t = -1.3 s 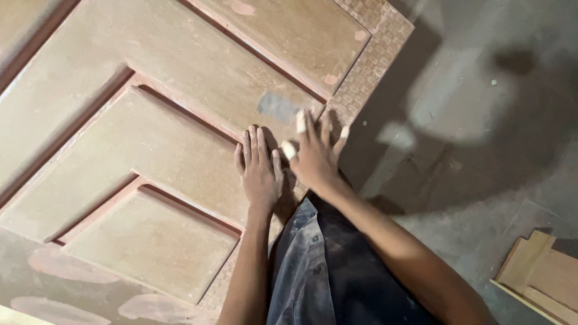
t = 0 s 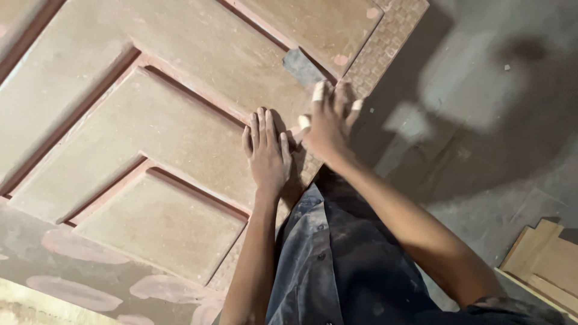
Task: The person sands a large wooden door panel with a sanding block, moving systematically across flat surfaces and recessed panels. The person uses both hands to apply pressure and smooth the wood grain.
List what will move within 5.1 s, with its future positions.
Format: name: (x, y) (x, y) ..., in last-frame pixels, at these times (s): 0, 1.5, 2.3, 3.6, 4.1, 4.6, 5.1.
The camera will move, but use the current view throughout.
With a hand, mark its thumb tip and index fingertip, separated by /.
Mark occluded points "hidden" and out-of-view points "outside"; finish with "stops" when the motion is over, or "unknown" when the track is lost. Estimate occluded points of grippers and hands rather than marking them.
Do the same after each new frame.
folded gray sandpaper: (304, 70) (288, 90) (308, 68) (314, 65) (310, 64) (301, 82) (301, 84)
right hand: (303, 121)/(321, 79) (304, 148)/(309, 100) (300, 130)/(319, 88) (317, 124)/(332, 79) (326, 127)/(338, 86) (318, 123)/(316, 96) (321, 124)/(319, 98)

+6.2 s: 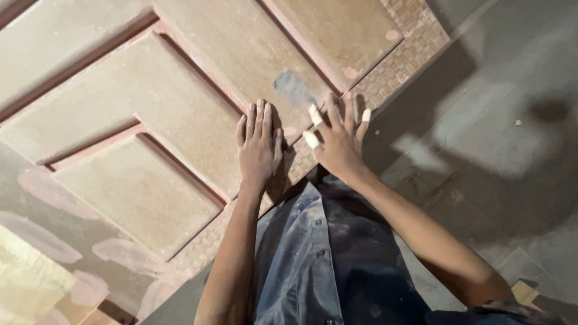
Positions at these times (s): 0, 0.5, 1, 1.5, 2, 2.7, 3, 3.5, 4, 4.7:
folded gray sandpaper: (295, 90) (276, 118) (261, 111) (258, 133) (276, 149) (279, 151) (282, 157) (268, 147) (283, 153) (277, 153)
left hand: (280, 130)/(266, 104) (247, 137)/(231, 119) (255, 138)/(239, 119) (286, 152)/(278, 127) (307, 143)/(285, 130) (312, 138)/(284, 133) (317, 143)/(288, 139) (308, 131)/(275, 132) (319, 131)/(285, 136) (315, 135)/(284, 138)
right hand: (316, 144)/(311, 112) (298, 154)/(294, 130) (285, 153)/(278, 128) (298, 160)/(285, 141) (339, 80)/(333, 51) (330, 70)/(324, 42) (332, 72)/(325, 42) stops

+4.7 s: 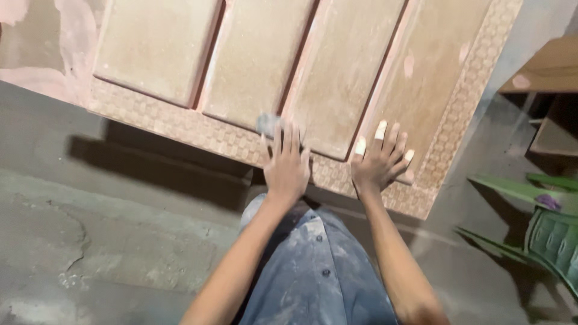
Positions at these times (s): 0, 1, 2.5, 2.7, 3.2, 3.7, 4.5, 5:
folded gray sandpaper: (276, 127) (283, 115) (279, 128) (279, 131) (312, 131) (312, 130) (305, 135) (277, 111)
left hand: (309, 153)/(293, 126) (311, 146)/(300, 121) (308, 165)/(296, 134) (309, 166)/(295, 136) (312, 176)/(327, 147) (238, 120)/(230, 87) outside (216, 28)/outside
right hand: (361, 141)/(385, 122) (363, 139)/(385, 123) (359, 140)/(384, 121) (360, 140)/(384, 123) (353, 147)/(366, 134) (296, 153)/(310, 132) (304, 153)/(313, 131) (282, 117)/(294, 92)

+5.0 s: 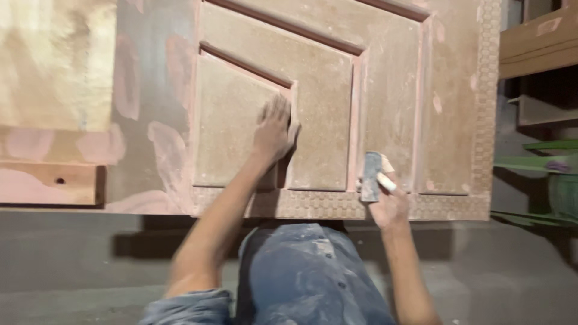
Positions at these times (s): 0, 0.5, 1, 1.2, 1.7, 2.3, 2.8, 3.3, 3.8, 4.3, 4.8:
folded gray sandpaper: (371, 176) (287, 107) (277, 95) (282, 102) (279, 91) (263, 87) (309, 127) (387, 189) (392, 191) (389, 192) (376, 191)
left hand: (296, 124)/(283, 99) (256, 126)/(242, 105) (256, 123)/(243, 102) (256, 123)/(243, 101) (254, 123)/(241, 101) (251, 124)/(237, 103) (253, 123)/(236, 102) (311, 153)/(304, 130) (352, 171)/(349, 146) stops
right hand: (380, 180)/(379, 158) (286, 122)/(276, 108) (278, 113)/(269, 90) (281, 120)/(273, 98) (281, 113)/(271, 89) (259, 106)/(250, 83) (315, 148)/(302, 123) (371, 202)/(377, 182) (378, 201)/(377, 191) (377, 201)/(376, 190) (369, 200)/(373, 189)

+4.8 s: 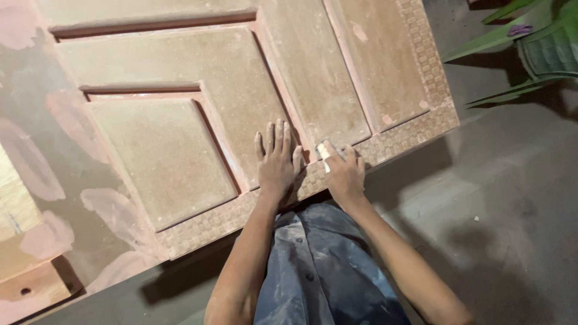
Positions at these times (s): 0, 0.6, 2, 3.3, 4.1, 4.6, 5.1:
folded gray sandpaper: (332, 154) (338, 153) (360, 109) (315, 105) (287, 28) (281, 21) (274, 24)
left hand: (299, 148)/(285, 124) (301, 147)/(287, 123) (288, 109)/(269, 88) (285, 106)/(269, 86) (275, 106)/(265, 86) stops
right hand: (330, 166)/(329, 153) (335, 170)/(332, 154) (335, 123)/(354, 98) (310, 130)/(300, 100) (277, 54)/(271, 33) (267, 48)/(261, 23) (259, 45)/(256, 23)

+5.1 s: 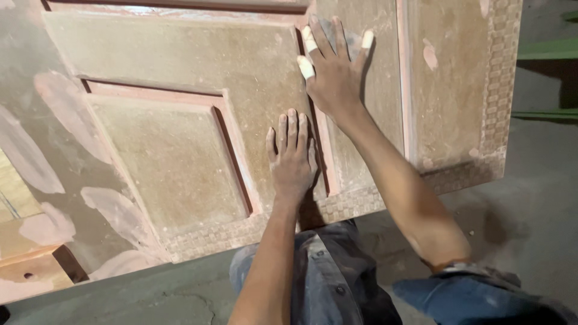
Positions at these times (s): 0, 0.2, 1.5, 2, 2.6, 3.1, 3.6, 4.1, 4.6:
folded gray sandpaper: (331, 38) (347, 70) (371, 39) (366, 164) (441, 182) (449, 197) (488, 181) (526, 194) (565, 223)
left hand: (312, 143)/(303, 117) (311, 142)/(303, 116) (318, 142)/(309, 115) (343, 161)/(328, 147) (446, 167)/(451, 171) (424, 143)/(446, 143) (491, 201)/(478, 164) (536, 218)/(518, 169) (556, 251)/(557, 194)
right hand: (306, 62)/(308, 31) (323, 92)/(322, 57) (353, 57)/(368, 18) (383, 173)/(385, 152) (444, 210)/(433, 211) (479, 237)/(471, 237) (493, 210)/(494, 206) (531, 218)/(535, 200) (568, 247)/outside

